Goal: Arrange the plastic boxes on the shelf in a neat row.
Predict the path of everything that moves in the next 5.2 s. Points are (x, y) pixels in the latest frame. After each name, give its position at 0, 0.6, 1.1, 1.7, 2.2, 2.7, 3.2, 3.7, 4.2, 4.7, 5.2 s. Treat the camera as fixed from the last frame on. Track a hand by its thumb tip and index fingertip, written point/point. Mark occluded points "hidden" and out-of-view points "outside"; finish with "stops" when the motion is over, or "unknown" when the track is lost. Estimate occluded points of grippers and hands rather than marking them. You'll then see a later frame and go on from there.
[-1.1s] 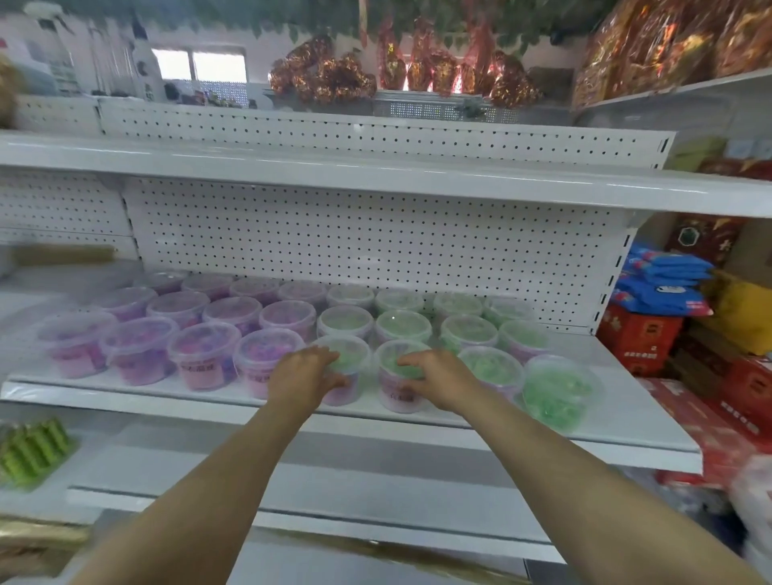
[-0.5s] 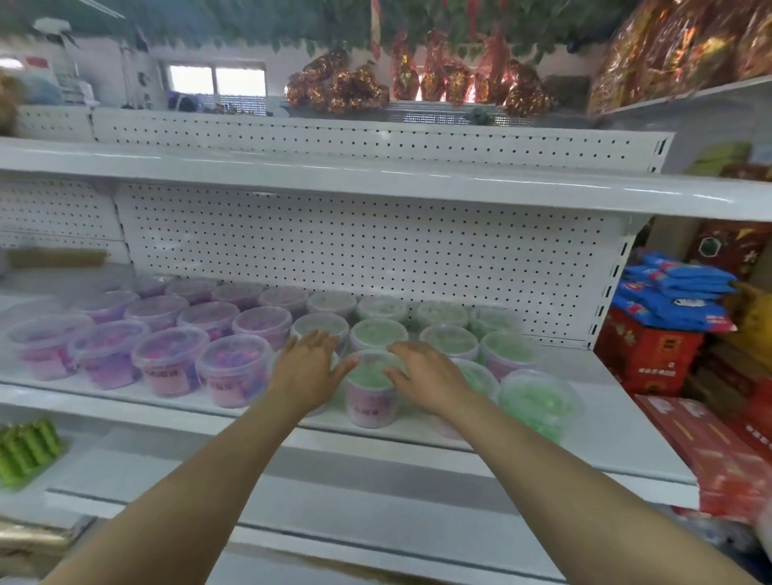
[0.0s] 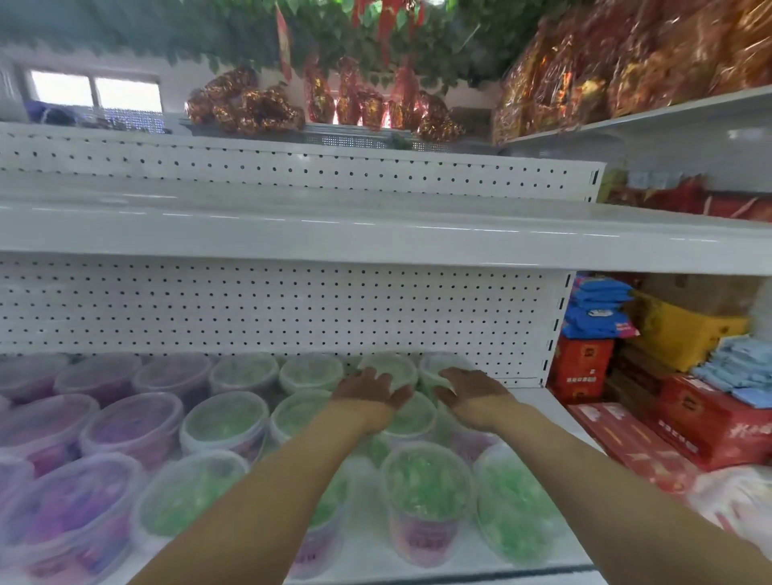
clear plastic tub with green contents: (427, 501) (427, 501) (427, 501) (427, 501) (428, 500) (417, 513) (416, 509) (413, 509) (411, 505) stops
clear plastic tub with green contents: (516, 504) (516, 504) (516, 504) (516, 504) (518, 503) (516, 509) (516, 508) (504, 505) (501, 502) stops
left hand: (408, 387)/(386, 376) (406, 381)/(385, 380) (446, 429)/(424, 416) (432, 438)/(408, 422) (464, 518)/(441, 471) (448, 542)/(410, 494) (454, 551)/(412, 490) (447, 556)/(416, 484) (433, 541)/(415, 483) (415, 529)/(412, 475) (452, 526)/(411, 475)
right hand: (434, 388)/(439, 377) (427, 379)/(436, 373) (478, 405)/(478, 389) (468, 427)/(472, 408) (508, 508)/(503, 469) (528, 541)/(506, 482) (550, 543)/(514, 504) (544, 534)/(502, 499) (531, 532)/(498, 495) (513, 536)/(490, 488) (496, 521)/(484, 477)

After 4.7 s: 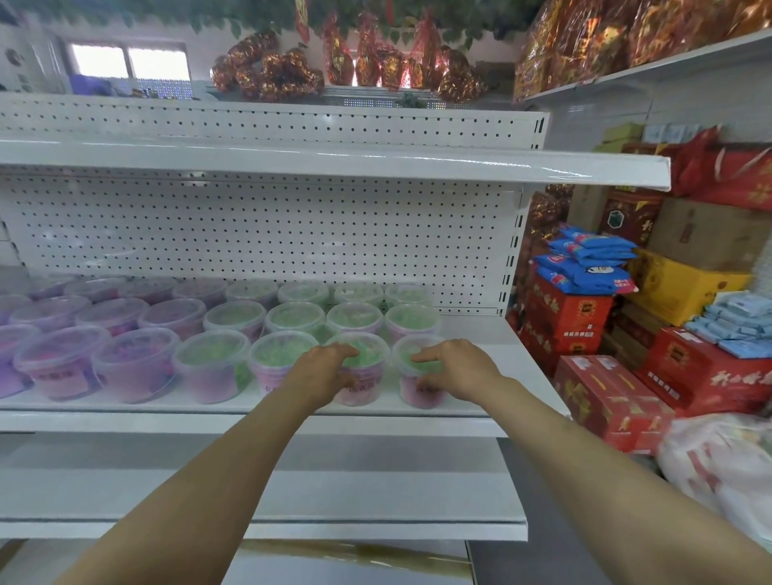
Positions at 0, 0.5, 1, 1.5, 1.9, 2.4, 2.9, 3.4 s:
left hand: (353, 377)/(357, 348) (374, 371)/(357, 349) (372, 306)/(359, 304) (377, 298)/(362, 302) (366, 298)/(353, 296) (345, 310)/(334, 306) (310, 369)/(297, 369) (301, 379)/(290, 361)
right hand: (418, 382)/(410, 357) (407, 372)/(408, 351) (405, 301)/(414, 294) (393, 301)/(404, 301) (391, 302)/(401, 300) (383, 324)/(390, 327) (340, 368)/(350, 363) (336, 377)/(341, 359)

